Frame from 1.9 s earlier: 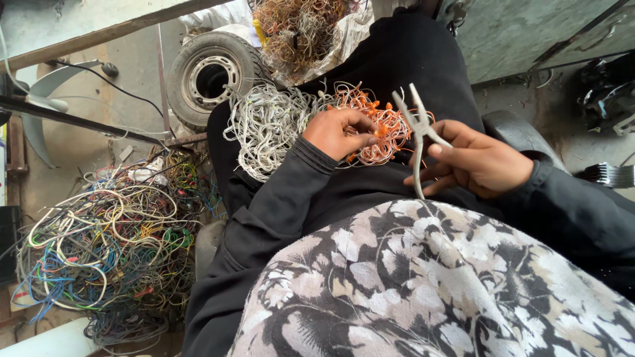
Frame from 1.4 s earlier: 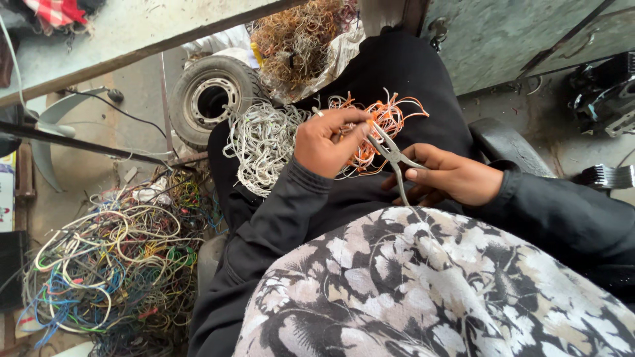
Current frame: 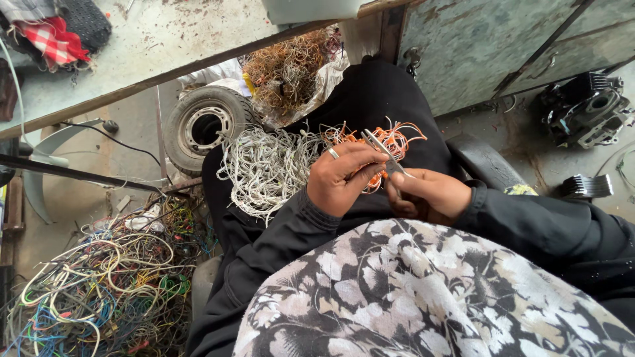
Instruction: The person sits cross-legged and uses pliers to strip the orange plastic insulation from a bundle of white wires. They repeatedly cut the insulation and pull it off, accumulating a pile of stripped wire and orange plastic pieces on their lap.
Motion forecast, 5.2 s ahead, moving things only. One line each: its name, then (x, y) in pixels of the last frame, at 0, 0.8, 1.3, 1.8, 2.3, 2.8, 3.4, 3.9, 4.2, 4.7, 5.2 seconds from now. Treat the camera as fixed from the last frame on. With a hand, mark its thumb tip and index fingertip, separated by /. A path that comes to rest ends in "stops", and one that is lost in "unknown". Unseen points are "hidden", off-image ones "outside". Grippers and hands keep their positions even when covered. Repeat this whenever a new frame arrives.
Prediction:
metal long-nose pliers: (390, 163) (410, 141) (408, 143) (385, 165) (378, 173) (383, 175) (383, 167) (386, 167) (389, 168) (396, 155) (401, 144)
orange and white wire bundle: (372, 152) (367, 164) (372, 167) (367, 164) (364, 157) (368, 156) (367, 156) (377, 150) (378, 152) (373, 158) (364, 164)
left hand: (381, 168)/(383, 155) (318, 138)/(323, 129) (359, 188)/(352, 175) (347, 158)/(349, 148) (352, 148)/(354, 133) (349, 143)/(351, 132) (366, 160)/(371, 150) (370, 167)/(381, 157) (374, 171)/(387, 160) (356, 143)/(354, 137) (343, 149)/(347, 142)
right hand: (396, 173)/(397, 195) (416, 151)/(405, 152) (414, 153)/(404, 154) (395, 179)/(395, 178) (395, 185)/(395, 188) (400, 186)/(398, 190) (401, 177)/(397, 181) (399, 178)/(376, 168) (393, 183)/(376, 179) (392, 174)/(400, 179) (410, 158)/(401, 152)

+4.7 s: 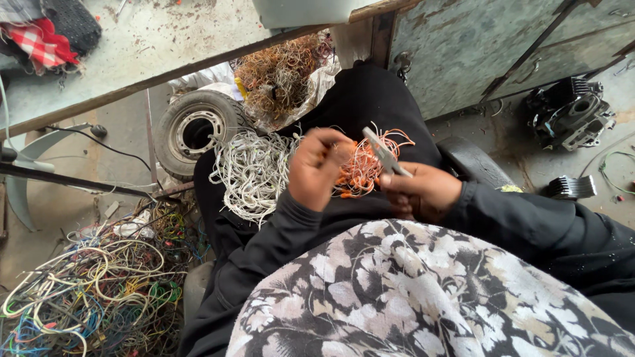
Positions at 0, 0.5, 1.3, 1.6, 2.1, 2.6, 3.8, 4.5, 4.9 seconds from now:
metal long-nose pliers: (387, 161) (392, 150) (383, 164) (376, 182) (375, 182) (377, 179) (382, 176) (395, 153) (392, 157)
left hand: (348, 149)/(346, 143) (335, 155)/(339, 147) (342, 163)/(346, 154) (339, 149)/(336, 139) (342, 156)/(342, 144) (353, 166)/(355, 156) (368, 176)/(374, 166) (310, 138)/(316, 134) (353, 191)/(353, 182)
right hand: (384, 179)/(391, 184) (401, 163)/(392, 158) (393, 179)/(388, 175) (388, 195)/(379, 191) (390, 195)/(378, 190) (391, 192)/(378, 186) (379, 197)/(382, 205) (397, 165)/(392, 167) (397, 171)/(390, 163)

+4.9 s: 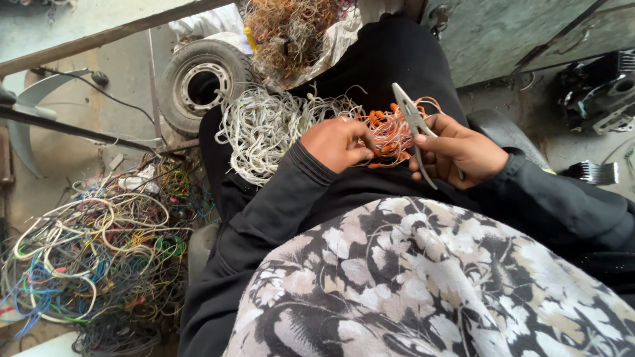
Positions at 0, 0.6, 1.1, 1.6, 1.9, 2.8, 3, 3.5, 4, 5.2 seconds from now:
metal long-nose pliers: (417, 123) (406, 127) (400, 131) (428, 104) (432, 103) (403, 139) (400, 145) (393, 144) (389, 140) (402, 135)
orange and white wire bundle: (391, 135) (396, 133) (392, 133) (392, 134) (394, 134) (391, 132) (388, 130) (396, 127) (403, 125) (413, 126)
left hand: (371, 158)/(371, 148) (377, 131)/(377, 124) (375, 127)/(368, 119) (369, 128)/(368, 118) (371, 134)/(372, 126) (363, 115)/(363, 103) (359, 113)/(360, 101) (361, 111)/(362, 100) (372, 121)/(375, 110) (397, 142)/(393, 133)
right hand: (422, 139)/(414, 130) (418, 145)/(413, 136) (410, 157)/(404, 142) (433, 136)/(421, 118) (434, 135)/(427, 121) (422, 155)/(397, 142) (417, 160)/(388, 148) (407, 165)/(375, 150) (408, 157)/(373, 141) (402, 148)/(404, 167)

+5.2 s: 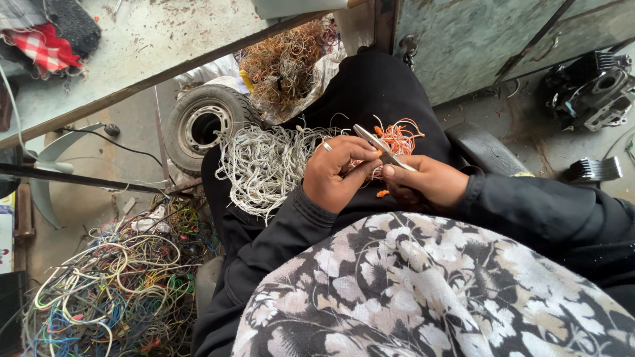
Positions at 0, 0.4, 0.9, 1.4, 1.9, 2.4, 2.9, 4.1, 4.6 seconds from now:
metal long-nose pliers: (387, 156) (389, 153) (398, 144) (392, 142) (386, 154) (382, 174) (384, 167) (385, 165) (384, 156)
orange and white wire bundle: (389, 148) (370, 153) (369, 158) (380, 155) (369, 156) (365, 156) (374, 155) (382, 153) (364, 162)
left hand: (378, 163)/(372, 156) (331, 130)/(322, 126) (345, 145)/(346, 137) (355, 164)/(358, 156) (351, 148)/(347, 141) (339, 137)/(338, 125) (363, 156)/(362, 147) (376, 170)/(378, 159) (316, 129)/(319, 127)
right hand: (388, 167)/(393, 185) (391, 164)/(395, 177) (403, 158)/(396, 156) (401, 156)/(384, 147) (398, 170)/(381, 161) (397, 186)/(372, 179) (399, 179)/(368, 170) (386, 172)/(392, 190) (392, 169)/(388, 175)

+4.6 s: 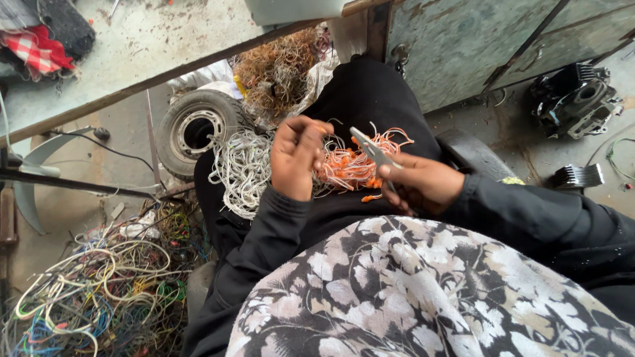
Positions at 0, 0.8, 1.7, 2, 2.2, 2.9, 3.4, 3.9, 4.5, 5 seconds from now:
metal long-nose pliers: (379, 157) (394, 143) (393, 145) (391, 146) (387, 148) (391, 145) (387, 162) (394, 162) (384, 161) (384, 163)
orange and white wire bundle: (359, 163) (362, 162) (363, 162) (361, 164) (368, 164) (356, 164) (364, 161) (401, 117) (389, 122) (389, 124)
left hand: (312, 130)/(315, 128) (322, 173)/(320, 169) (325, 184)/(322, 177) (330, 155)/(327, 150) (346, 167)/(346, 148) (331, 150)/(330, 140) (360, 120)/(357, 109) (359, 126)/(356, 115) (364, 154)/(366, 142) (371, 163)/(376, 152)
right hand: (387, 169)/(383, 176) (402, 155)/(392, 152) (401, 157)/(392, 153) (402, 159)/(391, 155) (398, 162)/(388, 157) (405, 158)/(402, 158) (406, 170)/(400, 173) (409, 169)/(402, 168) (395, 169)/(391, 168) (390, 176)/(389, 170)

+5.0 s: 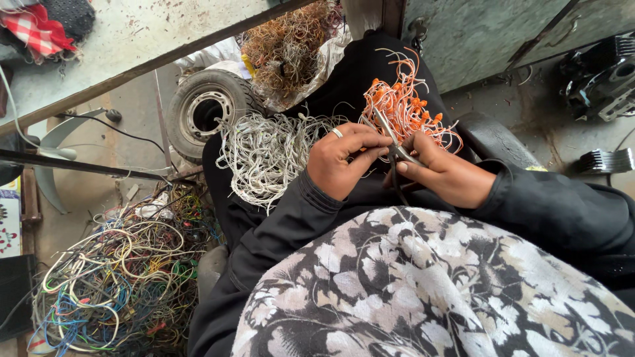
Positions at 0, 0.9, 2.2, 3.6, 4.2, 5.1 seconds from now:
metal long-nose pliers: (395, 151) (407, 136) (397, 156) (396, 148) (422, 120) (434, 111)
orange and white wire bundle: (402, 109) (405, 114) (397, 110) (395, 106) (390, 102) (391, 102)
left hand: (381, 151)/(386, 139) (338, 117)/(341, 111) (361, 133)/(362, 119) (380, 151)/(381, 137) (378, 151)/(380, 139) (375, 142)/(374, 126)
right hand: (401, 164)/(399, 158) (400, 157)/(413, 166) (404, 170)/(377, 175) (394, 167)/(402, 181) (422, 130)/(394, 131) (431, 122)/(404, 115)

